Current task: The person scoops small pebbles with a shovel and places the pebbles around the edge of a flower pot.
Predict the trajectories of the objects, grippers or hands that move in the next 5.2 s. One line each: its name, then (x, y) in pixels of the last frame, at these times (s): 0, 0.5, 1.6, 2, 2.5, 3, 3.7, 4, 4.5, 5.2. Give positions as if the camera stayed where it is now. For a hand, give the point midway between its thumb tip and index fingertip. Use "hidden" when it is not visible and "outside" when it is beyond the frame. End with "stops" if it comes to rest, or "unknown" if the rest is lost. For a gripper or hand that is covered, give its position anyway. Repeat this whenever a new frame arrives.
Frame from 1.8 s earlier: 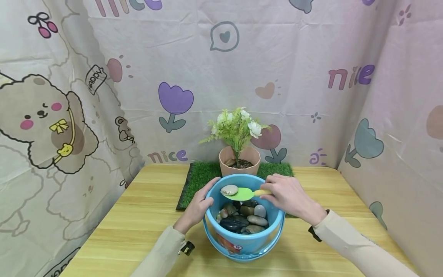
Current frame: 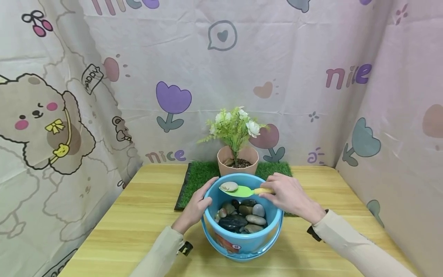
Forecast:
green toy shovel with orange handle: (251, 192) (252, 192) (260, 178) (261, 171) (261, 165) (260, 162) (258, 157) (258, 157) (259, 159) (259, 164)
flat pale beige pebble: (229, 186) (231, 187) (239, 170) (242, 164) (244, 159) (244, 157) (246, 163) stops
right hand: (256, 195) (257, 195) (267, 181) (266, 174) (264, 167) (262, 165) (260, 160) (261, 160) (262, 163) (262, 167)

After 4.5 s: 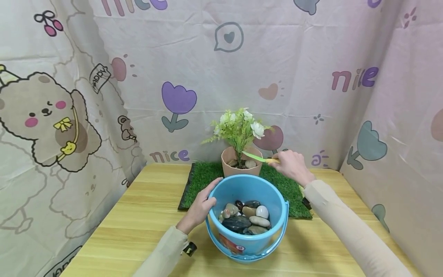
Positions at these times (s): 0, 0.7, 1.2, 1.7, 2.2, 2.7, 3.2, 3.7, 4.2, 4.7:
green toy shovel with orange handle: (263, 160) (263, 165) (263, 169) (263, 173) (264, 180) (263, 191) (261, 199) (260, 207) (260, 221) (258, 224)
right hand: (267, 164) (267, 168) (267, 175) (268, 178) (268, 184) (267, 195) (267, 202) (266, 209) (268, 221) (268, 222)

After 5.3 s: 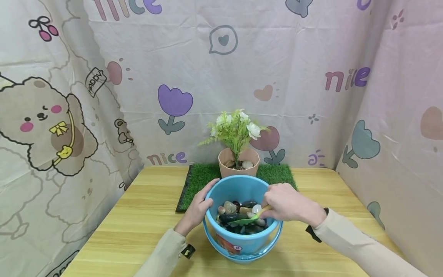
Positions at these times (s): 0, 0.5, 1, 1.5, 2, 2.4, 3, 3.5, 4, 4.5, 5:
green toy shovel with orange handle: (253, 219) (252, 215) (251, 215) (250, 205) (250, 200) (248, 200) (248, 195) (253, 194) (255, 194) (258, 191) (260, 187)
large glossy black pebble: (233, 218) (233, 212) (233, 214) (231, 206) (231, 202) (229, 201) (226, 194) (231, 192) (233, 192) (237, 188) (239, 183)
right hand: (263, 219) (259, 217) (256, 218) (252, 208) (250, 201) (250, 200) (251, 196) (257, 195) (260, 196) (263, 194) (265, 190)

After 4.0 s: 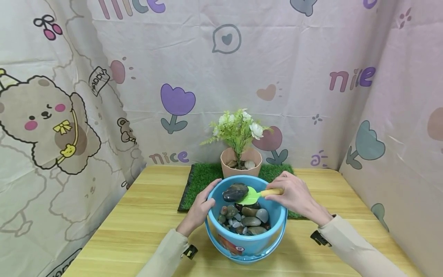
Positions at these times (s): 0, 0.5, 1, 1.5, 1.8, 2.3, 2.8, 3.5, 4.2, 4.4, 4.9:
green toy shovel with orange handle: (258, 195) (261, 192) (263, 187) (263, 178) (263, 172) (259, 165) (254, 162) (252, 163) (252, 164) (253, 163) (256, 159)
large glossy black pebble: (235, 192) (239, 188) (242, 183) (243, 172) (244, 166) (242, 161) (238, 159) (237, 163) hidden hidden hidden
right hand: (262, 197) (266, 194) (268, 190) (268, 181) (267, 174) (260, 167) (255, 162) (252, 164) (257, 164) (256, 163) (259, 160)

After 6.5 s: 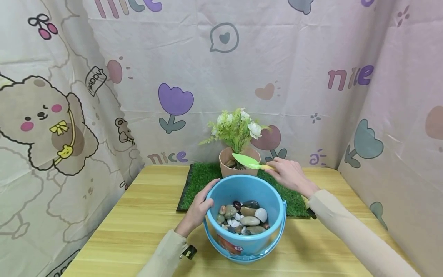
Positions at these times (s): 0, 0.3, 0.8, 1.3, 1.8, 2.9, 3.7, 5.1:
green toy shovel with orange handle: (258, 165) (259, 169) (259, 186) (255, 196) (253, 204) (252, 207) (249, 205) (251, 196)
chunky mottled tan pebble: (230, 211) (230, 211) (230, 211) (230, 211) hidden (230, 211) (226, 208) (225, 195)
right hand: (262, 170) (264, 174) (263, 189) (260, 198) (258, 206) (255, 210) (250, 206) (255, 199)

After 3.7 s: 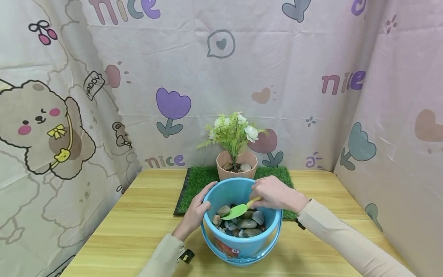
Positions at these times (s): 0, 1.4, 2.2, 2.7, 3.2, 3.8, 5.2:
green toy shovel with orange handle: (246, 207) (248, 198) (253, 194) (257, 187) (257, 182) (259, 171) (257, 160)
chunky mottled tan pebble: (224, 210) (222, 197) (227, 190) (233, 183) (232, 177) (236, 166) (246, 168)
right hand: (247, 208) (252, 200) (257, 197) (261, 190) (262, 185) (263, 174) (261, 162)

